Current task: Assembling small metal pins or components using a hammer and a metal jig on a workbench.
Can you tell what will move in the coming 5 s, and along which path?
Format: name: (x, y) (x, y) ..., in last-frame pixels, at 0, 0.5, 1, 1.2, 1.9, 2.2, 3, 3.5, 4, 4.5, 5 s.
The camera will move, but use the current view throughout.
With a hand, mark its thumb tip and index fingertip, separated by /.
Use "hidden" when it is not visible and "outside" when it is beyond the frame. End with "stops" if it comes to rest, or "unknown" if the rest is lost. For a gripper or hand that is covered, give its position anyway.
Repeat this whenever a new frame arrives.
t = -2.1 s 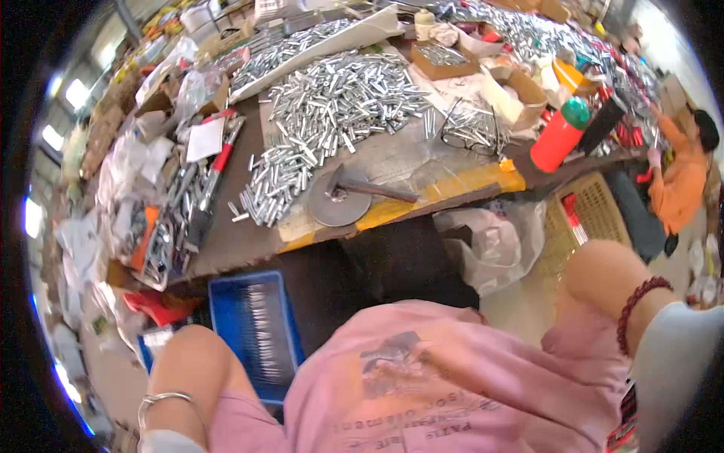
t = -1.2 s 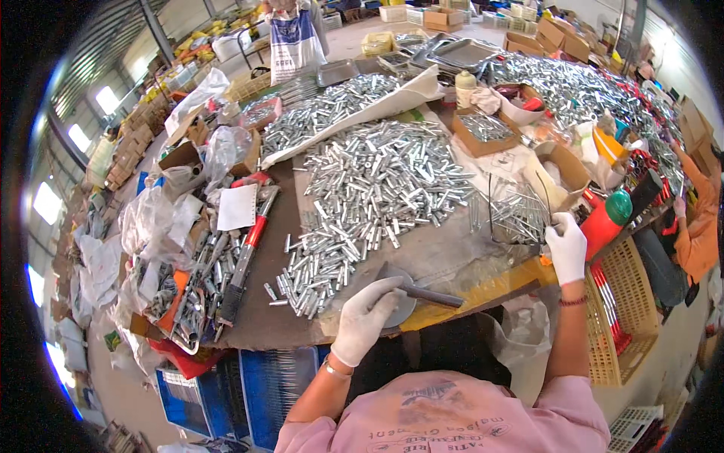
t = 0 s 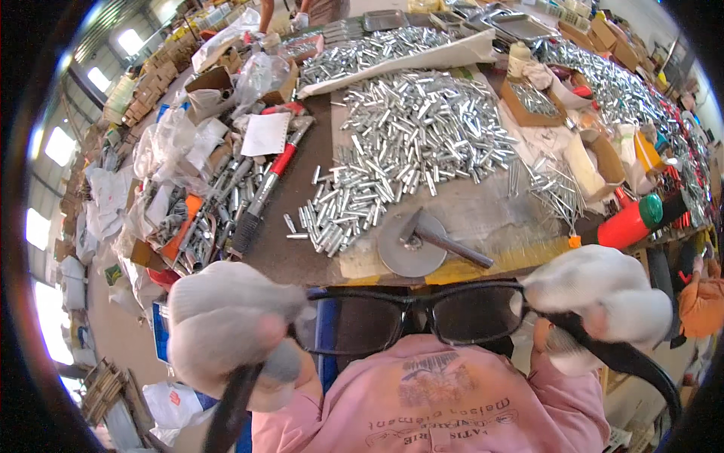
silver metal socket: hidden hidden hidden hidden (407, 198) (401, 239) (409, 248) (403, 260) stops
thin metal rod: hidden hidden hidden hidden hidden hidden (521, 204) (423, 261) (421, 261) stops
left hand: (301, 386)/(267, 316) outside outside outside/(236, 440) (347, 240)/(342, 213) (394, 246)/(397, 231) (399, 257)/(403, 247) (397, 265)/(398, 258) stops
right hand: (520, 357)/(551, 315) (578, 346)/(546, 309) (594, 320)/(588, 297) (579, 273)/(577, 251) (415, 202)/(412, 196) (451, 218)/(448, 209) (520, 204)/(517, 191) (443, 263)/(442, 262) (439, 262)/(439, 263) (434, 259)/(435, 259) (435, 258)/(433, 251)

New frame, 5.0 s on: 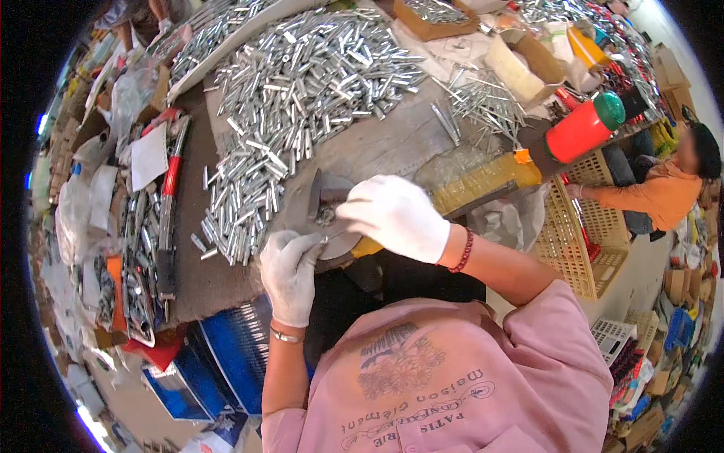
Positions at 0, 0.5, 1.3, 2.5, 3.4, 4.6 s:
cream cardboard box: (524, 66) (524, 66) (524, 66) (489, 69) (520, 69) (511, 68)
silver metal socket: (322, 240) (324, 241) (318, 242) (312, 252) (321, 238) (319, 238)
right hand: (357, 221)/(352, 214) (458, 130)/(459, 116) (483, 111)/(492, 96) (516, 60)/(517, 64) (524, 48)/(529, 45) (531, 99)/(549, 81)

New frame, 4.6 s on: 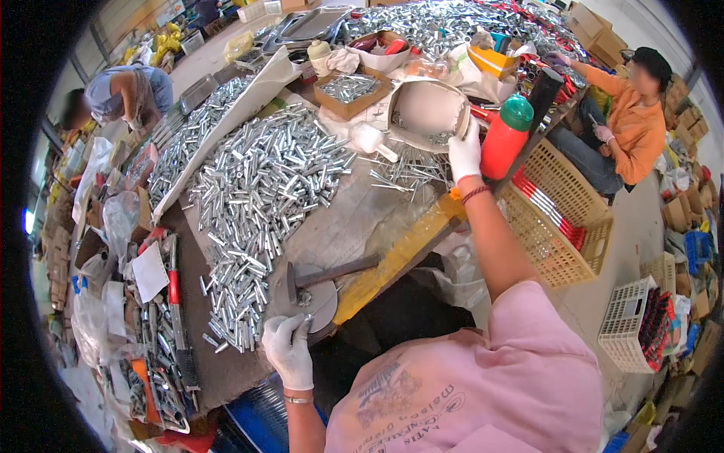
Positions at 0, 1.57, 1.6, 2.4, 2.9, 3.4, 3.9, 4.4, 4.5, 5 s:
cream cardboard box: (428, 114) (334, 182) (334, 182) (328, 171) (323, 171) (314, 166) (379, 113) (423, 92) (435, 92) (435, 92)
white plastic scoop: (369, 139) (369, 139) (369, 139) (369, 139) (369, 139) (369, 139) (369, 139) (369, 139) (369, 139) (381, 97)
right hand: (453, 135)/(464, 110) (404, 174)/(381, 138) (405, 175)/(381, 139) (408, 162)/(383, 124) (400, 153)/(383, 117) (401, 142)/(377, 104) (428, 103)/(429, 73) (422, 107)/(428, 94) (393, 131)/(399, 125) (400, 112)/(403, 104)

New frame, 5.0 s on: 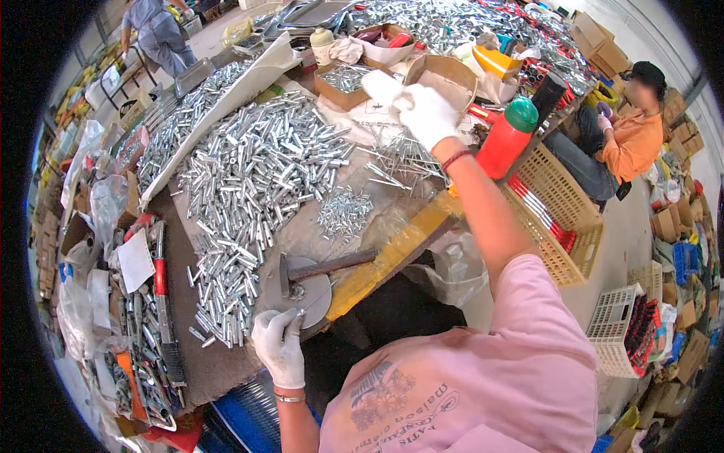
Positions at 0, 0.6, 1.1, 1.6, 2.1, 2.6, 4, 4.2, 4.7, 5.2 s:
hammer with dark handle: (319, 267) (319, 267) (319, 267) (319, 267) (319, 267) (319, 267) (315, 272) (318, 288) (306, 268) (312, 265)
cream cardboard box: (443, 82) (443, 82) (431, 107) (438, 108) stops
white plastic scoop: (384, 88) (434, 93) hidden hidden hidden hidden hidden hidden hidden hidden
thin metal rod: (316, 300) (316, 300) (313, 303) (317, 298) (320, 297) (320, 297) (327, 295) (325, 295) (323, 294) (326, 324)
right hand: (401, 105)/(404, 97) (443, 103)/(442, 105) (442, 114)/(443, 109) (385, 167)/(386, 163) (387, 182)/(389, 178) (350, 237)/(349, 237) (343, 278)/(316, 264) (353, 289)/(316, 284) (337, 288)/(317, 275) (343, 333)/(339, 330)

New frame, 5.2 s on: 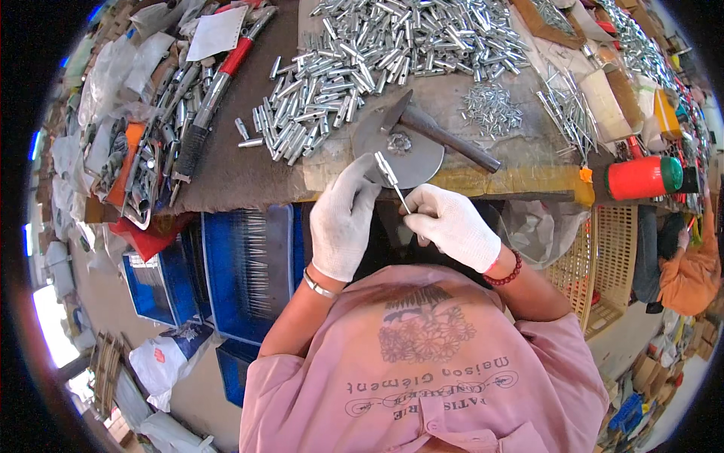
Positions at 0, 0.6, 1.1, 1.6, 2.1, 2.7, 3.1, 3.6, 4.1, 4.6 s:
silver metal socket: (384, 165) (362, 175) (259, 245) hidden hidden hidden hidden hidden hidden hidden
thin metal rod: (400, 198) (383, 216) (284, 254) hidden hidden hidden hidden hidden hidden hidden
thin metal rod: hidden hidden hidden hidden hidden hidden (550, 110) (430, 166) (412, 170) (404, 171)
left hand: (374, 192)/(372, 161) (366, 199)/(345, 168) (263, 246)/(257, 245) (257, 231)/(248, 234) (229, 167)/(225, 159) (326, 166)/(324, 158) (380, 171)/(379, 163) (378, 173)/(379, 165) (379, 176)/(379, 167) (379, 179)/(380, 170)
right hand: (411, 219)/(406, 213) (401, 231)/(393, 210) (443, 169)/(431, 144) (452, 173)/(440, 144) (418, 194)/(410, 179) (551, 128)/(554, 128) (548, 118)/(551, 116) (431, 170)/(433, 169) (433, 171)/(434, 173) (422, 173)/(424, 172)

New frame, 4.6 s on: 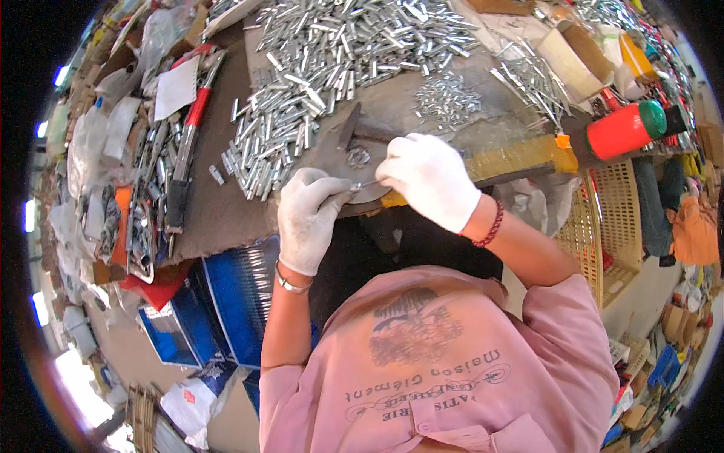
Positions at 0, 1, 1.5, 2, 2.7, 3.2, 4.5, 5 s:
thin metal rod: (371, 183) (387, 178) (374, 182) hidden hidden hidden (378, 189) (374, 220)
left hand: (349, 196)/(347, 188) (349, 196)/(349, 189) (350, 197)/(349, 189) (351, 198)/(350, 190) (352, 196)/(350, 190) (351, 193)/(349, 187) (349, 200)/(347, 192) (352, 218)/(334, 188)
right hand: (389, 182)/(390, 180) (404, 144)/(397, 146) (377, 167)/(360, 152) (370, 176)/(336, 148) (366, 175)/(335, 153) (362, 188)/(329, 168) (397, 192)/(399, 184) (383, 241)/(380, 234)

